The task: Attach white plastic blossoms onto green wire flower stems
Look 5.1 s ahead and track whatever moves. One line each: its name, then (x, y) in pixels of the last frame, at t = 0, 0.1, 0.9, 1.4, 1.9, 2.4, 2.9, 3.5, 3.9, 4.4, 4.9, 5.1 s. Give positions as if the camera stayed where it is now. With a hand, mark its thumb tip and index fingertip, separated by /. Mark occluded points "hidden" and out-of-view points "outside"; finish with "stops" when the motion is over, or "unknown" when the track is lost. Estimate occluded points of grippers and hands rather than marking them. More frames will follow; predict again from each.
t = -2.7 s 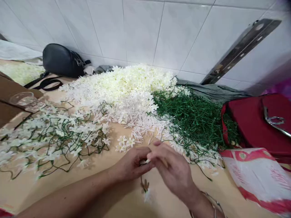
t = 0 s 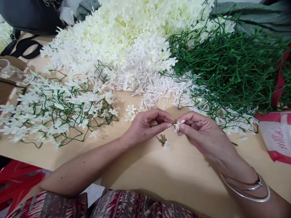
green forked wire stem with a blossom: (158, 138) (158, 138) (158, 141) (159, 142) (160, 141) (159, 139) (160, 142) (157, 127) hidden hidden hidden hidden
white plastic blossom: (178, 126) (178, 126) (174, 129) (178, 127) (177, 127) (176, 127) (177, 126) (169, 111) hidden hidden hidden hidden
white plastic blossom: hidden hidden hidden hidden hidden hidden hidden hidden (166, 126) (164, 127) (173, 123) (176, 124)
left hand: (175, 127)/(173, 123) (176, 127)/(172, 123) (176, 129)/(172, 127) (177, 132)/(173, 120) (174, 127)/(172, 127) (175, 127)/(173, 129) (180, 126)/(174, 128) (167, 111)/(164, 112) (47, 78)/(41, 67) (140, 114)/(139, 108) (152, 125)/(152, 129) (153, 125)/(156, 125)
right hand: (176, 124)/(177, 126) (176, 125)/(177, 126) (170, 128)/(175, 129) (174, 125)/(178, 128) (172, 126)/(177, 126) (172, 126)/(175, 127) (173, 125)/(176, 124) (190, 114)/(185, 116) (174, 126)/(174, 125) (167, 128)/(164, 127) (173, 124)/(171, 124) (177, 123)/(172, 122)

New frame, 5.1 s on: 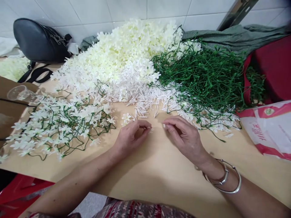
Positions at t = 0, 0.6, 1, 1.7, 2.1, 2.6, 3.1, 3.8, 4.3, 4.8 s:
green forked wire stem: hidden hidden hidden (131, 117) (141, 146) (146, 148) (147, 159) (143, 152) (144, 148) (155, 162)
white plastic blossom: (164, 126) (159, 128) (155, 134) stops
white plastic blossom: (149, 128) (150, 128) (144, 131) (141, 134) stops
small white plastic pin: hidden hidden hidden hidden hidden (165, 121) (158, 124) (158, 128) (158, 131) (166, 117)
left hand: (146, 129)/(149, 129) (145, 128)/(150, 127) (147, 131)/(151, 128) (136, 107)/(142, 107) (162, 142)/(157, 140) (158, 134)/(160, 133) (160, 142)/(160, 142) (152, 136)/(154, 137) (152, 131)/(152, 132) (163, 144)/(162, 138)
right hand: (167, 125)/(161, 125) (164, 129)/(160, 127) (166, 113)/(168, 113) (166, 112)/(165, 113) (160, 100)/(158, 105) (169, 121)/(167, 123) (161, 124)/(159, 127) unknown

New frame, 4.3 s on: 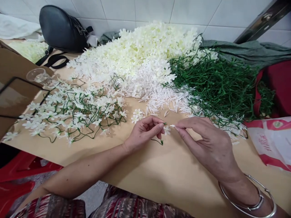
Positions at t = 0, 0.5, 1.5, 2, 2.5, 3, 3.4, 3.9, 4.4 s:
green forked wire stem: (157, 140) (164, 156) (164, 156) (164, 156) (163, 161) (159, 137) (158, 138) (158, 141) (157, 141)
white plastic blossom: (167, 130) (167, 130) (171, 126) (172, 129) (181, 117) (175, 124) (173, 128) (172, 130) (170, 129)
small white plastic pin: (172, 126) (178, 115) (173, 123) (167, 126) (186, 118) (179, 122) (175, 125) (174, 127) hidden
left hand: (167, 125)/(164, 128) (172, 140)/(171, 135) (172, 128)/(172, 125) (173, 130)/(168, 124) (177, 150)/(173, 148) (170, 125)/(166, 124) (171, 128)/(168, 128) stops
right hand: (177, 127)/(173, 129) (181, 117)/(181, 120) (168, 127)/(171, 129) (171, 128)/(169, 128) (181, 117)/(184, 119) (172, 124)/(176, 125) (170, 128)/(174, 129) (168, 131)/(173, 132) (166, 129)/(171, 131)

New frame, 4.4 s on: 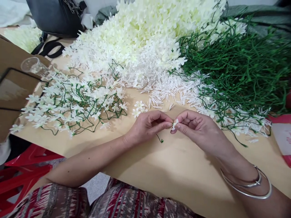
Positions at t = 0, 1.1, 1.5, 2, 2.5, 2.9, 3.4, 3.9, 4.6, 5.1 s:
green forked wire stem: (159, 137) (160, 136) (159, 135) (165, 154) (162, 146) stops
white plastic blossom: (175, 124) (174, 123) (174, 122) (177, 140) stops
white plastic blossom: hidden hidden hidden hidden (164, 120) (164, 111) (174, 115) (175, 116) (177, 115) (178, 116)
small white plastic pin: hidden hidden hidden hidden (171, 110) (177, 114) (178, 115) hidden hidden hidden
left hand: (174, 125)/(171, 124) (174, 124)/(171, 126) (176, 123)/(171, 125) (176, 139)/(172, 138) (167, 121)/(166, 116) (166, 113)/(163, 111) (174, 116)/(170, 115) (176, 119)/(173, 117) (176, 119)/(174, 116) (178, 120)/(177, 118)
right hand: (170, 124)/(175, 126) (169, 125)/(173, 125) (170, 122)/(174, 122) (184, 110)/(186, 110) (173, 110)/(167, 108) (180, 115)/(178, 116) (173, 118)/(180, 118) (173, 119)/(182, 110) stops

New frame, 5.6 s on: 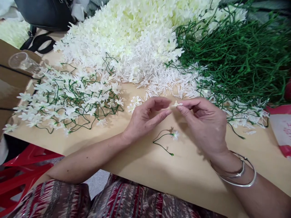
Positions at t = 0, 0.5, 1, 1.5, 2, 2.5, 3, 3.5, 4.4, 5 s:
green forked wire stem: (160, 142) (175, 156) (180, 166) (164, 106) (164, 108) (162, 106) (162, 106) (166, 109) (164, 109) (163, 109)
white plastic blossom: (176, 135) (184, 140) (191, 145) (177, 109) (157, 95) (161, 94) (162, 94) (169, 100) (171, 109) (168, 105)
white plastic blossom: (176, 105) (187, 103) (188, 100) (187, 102) (177, 112) (174, 115) (175, 116) (178, 119) (172, 120) (172, 118)
small white plastic pin: (180, 104) (194, 100) (195, 97) (194, 99) (182, 109) (177, 111) (178, 111) hidden hidden hidden
left hand: (173, 114)/(171, 106) (174, 156)/(170, 154) (181, 159)/(178, 164) (169, 114)/(176, 114) (162, 111)/(171, 106) (163, 113)/(170, 109) (164, 115)/(169, 110) (170, 120)/(172, 116) (169, 121)/(167, 120) (170, 120)/(165, 119)
right hand: (178, 107)/(179, 106) (187, 101)/(190, 103) (188, 98)/(192, 100) (188, 101)/(189, 100) (175, 111)/(177, 112) (170, 115)/(175, 116) (171, 115)/(177, 117) (174, 120)/(180, 118) (168, 121)/(174, 120) (171, 120)/(173, 115)

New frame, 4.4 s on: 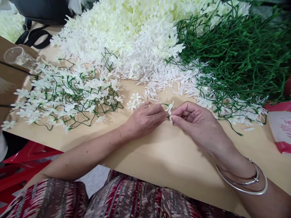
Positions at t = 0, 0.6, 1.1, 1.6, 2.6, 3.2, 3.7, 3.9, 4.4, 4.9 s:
left hand: (168, 118)/(167, 117) (169, 116)/(165, 116) (168, 117)/(165, 116) (167, 115)/(163, 119) (169, 117)/(166, 117) (150, 97)/(151, 93) (132, 98)/(137, 93) (137, 102)/(139, 101) (160, 111)/(162, 110) (153, 115)/(151, 111)
right hand: (167, 117)/(174, 116) (170, 116)/(172, 112) (168, 116)/(172, 119) (166, 116)/(170, 119) (168, 117)/(173, 120) (175, 111)/(176, 111) (163, 115)/(160, 108) (163, 115)/(154, 111) (166, 110)/(161, 107) (170, 109)/(165, 110)

